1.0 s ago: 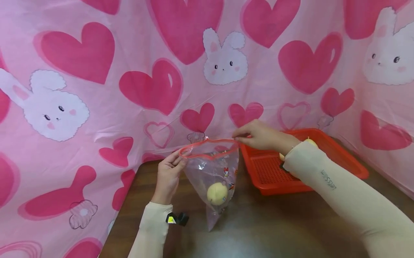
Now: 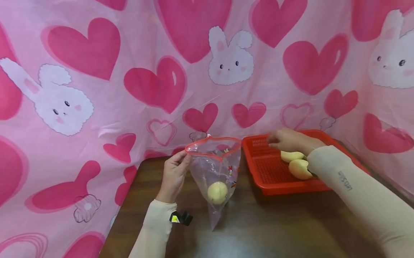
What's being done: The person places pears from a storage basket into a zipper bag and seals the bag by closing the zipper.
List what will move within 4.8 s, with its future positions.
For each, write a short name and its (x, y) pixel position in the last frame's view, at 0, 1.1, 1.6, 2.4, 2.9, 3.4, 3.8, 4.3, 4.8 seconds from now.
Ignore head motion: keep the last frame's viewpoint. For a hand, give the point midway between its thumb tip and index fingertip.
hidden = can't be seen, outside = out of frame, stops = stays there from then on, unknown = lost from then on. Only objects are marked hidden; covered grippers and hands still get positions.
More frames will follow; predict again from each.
yellow pear: (300, 169) (300, 169) (300, 169) (300, 168) (302, 167) (300, 160) (299, 152) (288, 145) (276, 141)
right hand: (269, 147) (288, 164) (296, 168) (300, 173) (303, 172) (301, 162) (299, 153) (290, 146) (274, 142)

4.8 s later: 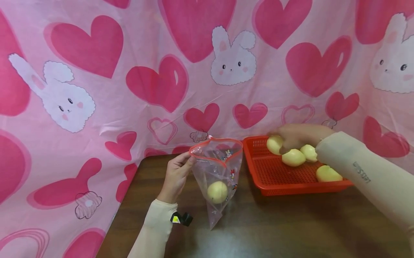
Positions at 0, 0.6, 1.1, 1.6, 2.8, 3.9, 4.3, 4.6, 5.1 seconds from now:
yellow pear: (277, 145) (266, 138) (260, 135) (255, 134) (232, 143) (221, 153) (219, 159) (218, 165) (217, 179)
right hand: (275, 145) (265, 138) (261, 136) (254, 135) (231, 145) (220, 154) (218, 161) (218, 166) (216, 175)

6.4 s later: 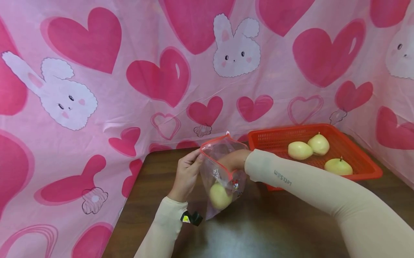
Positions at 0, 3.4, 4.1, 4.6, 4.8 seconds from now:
clear zipper bag with red seal: (222, 176) (221, 179) (228, 174) stops
yellow pear: (221, 186) (223, 182) (235, 176) stops
left hand: (206, 151) (202, 151) (197, 148) (203, 150) (204, 150)
right hand: (222, 182) (223, 182) (245, 161) (241, 159) (242, 156)

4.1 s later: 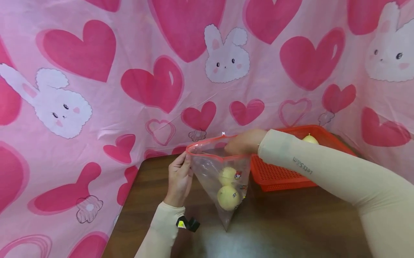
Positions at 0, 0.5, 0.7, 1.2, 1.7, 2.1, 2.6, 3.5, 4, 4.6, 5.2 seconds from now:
left hand: (191, 151) (197, 153) stops
right hand: (238, 162) (234, 160) (235, 158) (234, 151) (239, 143) (248, 143) (261, 142) (285, 153) (297, 157) (306, 161) (311, 162)

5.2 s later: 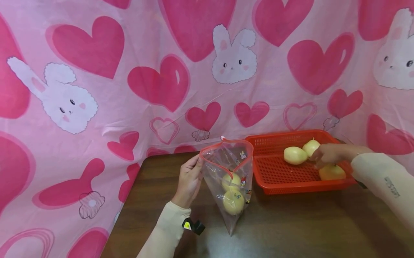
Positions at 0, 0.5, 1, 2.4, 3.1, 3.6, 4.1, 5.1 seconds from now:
large yellow pear: (332, 173) (332, 173) (332, 172) hidden (328, 172) (328, 171) (325, 166) (309, 151)
right hand: (315, 167) (321, 169) (322, 174) unknown

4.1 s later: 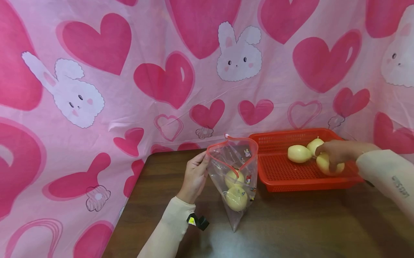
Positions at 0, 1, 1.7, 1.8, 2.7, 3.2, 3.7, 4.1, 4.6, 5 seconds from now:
large yellow pear: (330, 163) (314, 147) (300, 134) (299, 132) (269, 124) (260, 129) (256, 132) (248, 135) (244, 148) (241, 157)
right hand: (326, 165) (312, 149) (298, 135) (296, 134) (267, 127) (258, 131) (252, 133) (245, 137) (238, 151) (236, 161)

